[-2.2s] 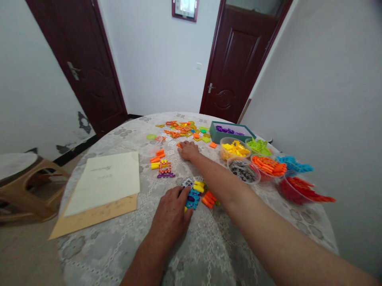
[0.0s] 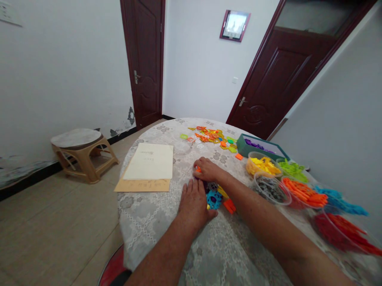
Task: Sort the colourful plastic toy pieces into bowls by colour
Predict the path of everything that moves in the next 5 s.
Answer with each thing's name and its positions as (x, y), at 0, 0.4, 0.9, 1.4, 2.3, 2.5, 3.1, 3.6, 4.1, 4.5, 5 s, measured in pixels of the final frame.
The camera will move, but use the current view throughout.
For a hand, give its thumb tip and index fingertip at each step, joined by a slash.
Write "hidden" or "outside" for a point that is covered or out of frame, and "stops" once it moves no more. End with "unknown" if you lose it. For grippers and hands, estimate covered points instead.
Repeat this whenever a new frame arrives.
yellow three-tube block: (208, 207) (213, 209) (219, 211) hidden hidden hidden hidden hidden hidden (204, 206) (204, 206)
orange three-tube block: (230, 206) (230, 206) (228, 217) (230, 216) (236, 216) stops
long orange tube block: (198, 169) (214, 179) (219, 174) stops
small yellow tube block: (223, 191) (223, 191) (231, 204) (232, 191) (235, 197) (235, 198) (231, 191) stops
bunch of lime green toothed pieces: (236, 199) (236, 199) hidden hidden hidden hidden (244, 214) (241, 213) (250, 219) stops
blue toothed square frames: (214, 199) (216, 203) (215, 202) (216, 201) (215, 200) (215, 202) (211, 195) (209, 192) (198, 189) stops
grey toothed piece: (212, 187) (218, 190) (228, 196) (227, 191) (227, 190) (227, 190) hidden hidden hidden hidden hidden
left hand: (215, 213)/(202, 180) (219, 221)/(218, 188) (219, 215)/(219, 190) (218, 215)/(222, 187) (215, 221)/(223, 202) (214, 217)/(223, 201) (208, 202)/(212, 190) (216, 209)/(217, 194) (226, 211)/(229, 204) (235, 225)/(239, 216) (232, 218)/(236, 212)
right hand: (195, 172)/(194, 167) (214, 181)/(211, 173) (231, 210)/(229, 191) (234, 197)/(230, 189) (238, 208)/(232, 200) (238, 205)/(232, 193) (239, 216)/(237, 211) (241, 210)/(232, 201) (254, 212)/(250, 209) (254, 211)/(248, 203) (253, 210)/(251, 207)

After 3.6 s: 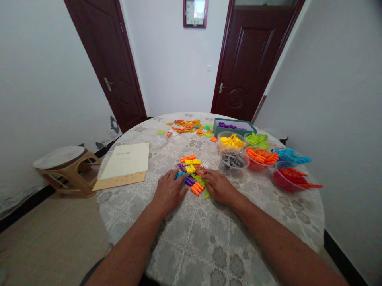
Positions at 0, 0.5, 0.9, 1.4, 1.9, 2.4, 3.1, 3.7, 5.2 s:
bunch of lime green toothed pieces: (203, 184) (209, 187) (209, 187) (209, 187) (199, 186) (199, 182) (198, 183) (193, 180) (197, 179)
blue toothed square frames: (180, 176) (171, 175) stops
left hand: (186, 187)/(187, 175) (190, 186)/(194, 180) (198, 194)/(203, 188) (194, 190)/(199, 184) (193, 184)/(193, 181) (193, 180)/(190, 177) (192, 181)/(191, 177) (190, 181)/(190, 177) (201, 182)/(199, 182)
right hand: (208, 183)/(201, 178) (219, 182)/(218, 181) (220, 181)/(216, 177) (219, 181)/(218, 180) (207, 192)/(206, 188) (211, 192)/(208, 187) (213, 189)/(208, 185) (208, 181)/(203, 177) (201, 182)/(197, 171)

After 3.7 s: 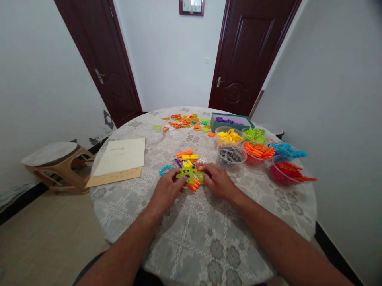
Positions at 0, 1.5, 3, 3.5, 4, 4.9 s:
bunch of lime green toothed pieces: (190, 176) (194, 174) hidden (252, 134) stops
left hand: (187, 177)/(187, 173) (198, 177)/(196, 177) unknown
right hand: (205, 177)/(200, 172) (198, 177)/(194, 167) unknown

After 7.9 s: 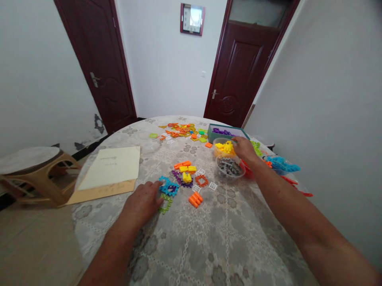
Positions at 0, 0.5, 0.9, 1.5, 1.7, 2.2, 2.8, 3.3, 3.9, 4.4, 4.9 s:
long orange tube block: (182, 164) (182, 164) (182, 164) (182, 164) (182, 164) (182, 164) (182, 164) (182, 164) (182, 167) (174, 163) (224, 150)
small yellow tube block: (187, 177) (187, 177) (187, 177) (186, 178) (187, 177) (210, 145) (221, 146) hidden hidden hidden hidden
long yellow tube block: (187, 169) (187, 169) (187, 169) (184, 171) (185, 170) (214, 142) (225, 139) hidden hidden hidden hidden
blue toothed square frames: (168, 187) (170, 188) (170, 188) (173, 186) (174, 187) (176, 189) stops
left hand: (159, 199)/(162, 186) (163, 197)/(166, 186) (167, 195)/(171, 185) (168, 189)/(168, 178) (169, 192)/(169, 183) (168, 196)/(170, 187) (168, 197)/(171, 188) (169, 195)/(170, 188) (167, 197)/(169, 189) (168, 195)/(169, 188) (168, 194)/(170, 188)
right hand: (234, 144)/(231, 141) (194, 174)/(188, 170) (192, 173)/(190, 165) (191, 179)/(184, 174) (192, 177)/(186, 172) (216, 146)/(212, 141) (229, 142)/(227, 138) (202, 152)/(196, 149) (191, 168)/(189, 164) (174, 165)/(176, 162) (222, 154)/(220, 149)

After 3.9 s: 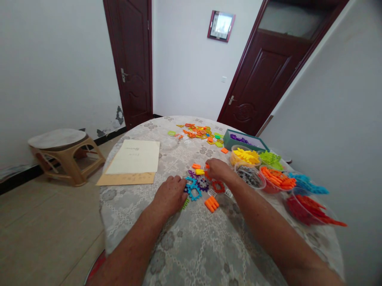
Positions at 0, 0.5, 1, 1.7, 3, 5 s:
orange three-tube block: (212, 204) (212, 204) (212, 204) (212, 204) (275, 170) hidden
long orange tube block: (198, 167) (192, 162) (248, 157) (279, 170) hidden hidden
red toothed square frame: (218, 186) (218, 186) (218, 186) (218, 186) (218, 186) (228, 185)
right hand: (207, 169)/(205, 166) (191, 164)/(193, 162) (244, 161)/(242, 156) (284, 173)/(281, 169) (274, 173)/(271, 165) (235, 197)/(232, 184)

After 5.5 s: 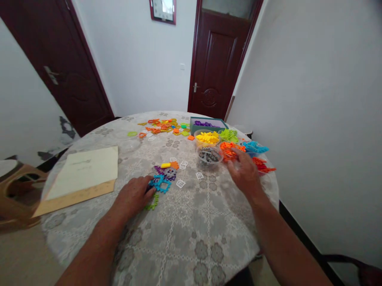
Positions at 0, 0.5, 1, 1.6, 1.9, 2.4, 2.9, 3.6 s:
red toothed square frame: (230, 156) (259, 163) hidden hidden hidden hidden hidden hidden
lime green toothed square frame: (152, 201) (152, 201) (149, 201) (148, 201) (148, 196) (142, 188) (154, 187) hidden
left hand: (154, 189)/(153, 182) (149, 213)/(150, 186) (147, 211)/(149, 195) (142, 209)/(148, 197) (141, 202)/(148, 195) (136, 185)/(141, 189) (149, 186)/(151, 179) (166, 184)/(166, 179)
right hand: (231, 162)/(230, 150) (266, 165)/(266, 162) (201, 184)/(196, 181) (166, 195)/(163, 188) (167, 196)/(164, 189) (167, 191)/(165, 185) (165, 189)/(164, 182) (166, 188)/(163, 180)

